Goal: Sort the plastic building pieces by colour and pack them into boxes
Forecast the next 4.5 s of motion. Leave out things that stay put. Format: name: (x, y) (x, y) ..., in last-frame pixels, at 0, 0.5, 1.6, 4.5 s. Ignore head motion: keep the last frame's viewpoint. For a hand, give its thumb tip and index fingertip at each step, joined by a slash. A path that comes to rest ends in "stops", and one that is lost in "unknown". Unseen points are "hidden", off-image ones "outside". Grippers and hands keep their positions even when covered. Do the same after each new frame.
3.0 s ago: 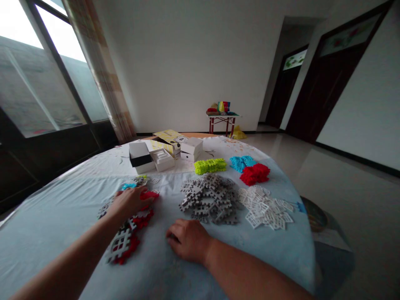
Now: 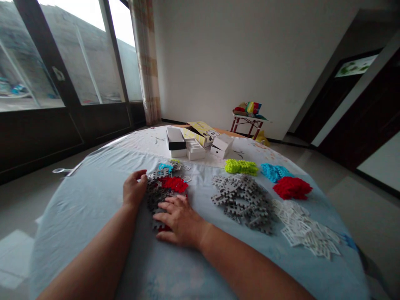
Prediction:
grey lattice tile: (174, 210) (182, 207) hidden hidden
right hand: (156, 239)/(154, 217) (182, 224)/(180, 199) (196, 215)/(191, 207) (286, 164)/(281, 161)

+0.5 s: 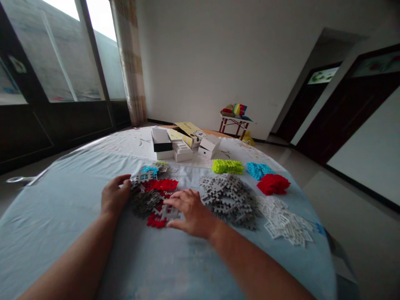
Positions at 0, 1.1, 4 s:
right hand: (168, 229)/(165, 203) (182, 219)/(177, 210) (268, 163)/(264, 160)

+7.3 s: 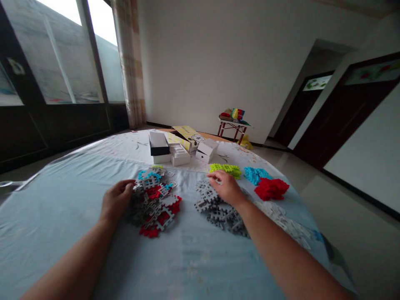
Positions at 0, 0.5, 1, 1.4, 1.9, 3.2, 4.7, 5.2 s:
solid grey toothed tile: hidden (170, 207) (211, 183) hidden hidden hidden hidden hidden
grey open frame tile: (163, 218) (163, 218) (163, 218) (163, 218) (166, 219) hidden hidden (195, 197)
red open frame tile: hidden hidden hidden (172, 203) (172, 203) (170, 208) (196, 207) (269, 178)
right hand: (212, 180)/(208, 178) (171, 209)/(166, 210) (217, 179)/(215, 174) (211, 187)/(207, 181) (167, 232)/(161, 229) (173, 217)/(169, 206) (196, 225)/(196, 200) (265, 179)/(271, 176)

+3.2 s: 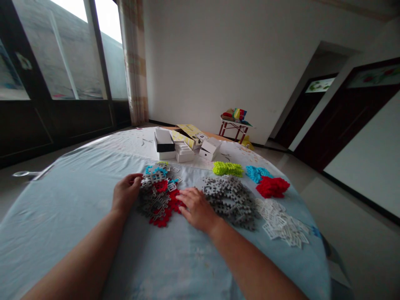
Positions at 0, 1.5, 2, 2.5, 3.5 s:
red open frame tile: (177, 201) (202, 200) (270, 176) hidden hidden
right hand: (180, 209)/(176, 198) (202, 215)/(202, 193) (266, 176)/(271, 174) (251, 171)/(252, 167) (186, 198)/(185, 200)

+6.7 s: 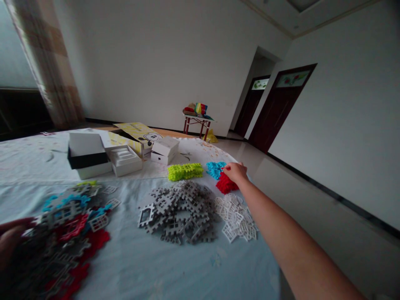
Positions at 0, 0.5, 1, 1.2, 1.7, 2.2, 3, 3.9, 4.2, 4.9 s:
solid grey toothed tile: hidden hidden hidden hidden hidden hidden hidden (77, 273) (109, 258) hidden
right hand: (225, 169)/(225, 171) (222, 171)/(221, 169) (223, 175)/(221, 174) (211, 172)/(209, 169) outside/(64, 258) outside/(59, 282) (144, 251)/(135, 244) (70, 291)/(67, 288) (114, 247)/(107, 247) (138, 241)/(129, 236)

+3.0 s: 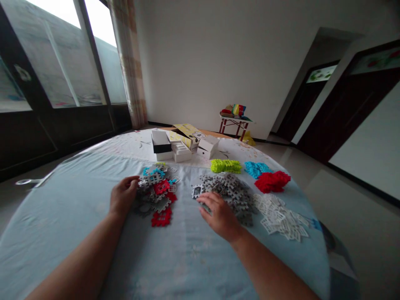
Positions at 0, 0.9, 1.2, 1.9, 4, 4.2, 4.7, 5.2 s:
solid grey toothed tile: hidden (164, 208) (183, 202) hidden hidden hidden hidden hidden
red tile with square opening: (162, 187) (162, 187) (162, 187) (162, 187) (162, 187) (162, 187) (162, 187) (168, 198)
blue open frame tile: hidden hidden hidden hidden hidden (156, 172) (157, 175) (156, 182)
left hand: (137, 181)/(139, 178) (133, 181)/(136, 177) (133, 181)/(136, 177) (132, 181)/(135, 178) (133, 180)/(135, 177) (131, 181)/(132, 178) (147, 184)/(148, 187) (148, 183)/(148, 189)
right hand: (201, 208)/(195, 201) (162, 216)/(161, 214) (186, 197)/(182, 197) (196, 200)/(191, 196) (249, 173)/(247, 168) (216, 183)/(212, 179) (166, 205)/(164, 193) (173, 203)/(167, 200)

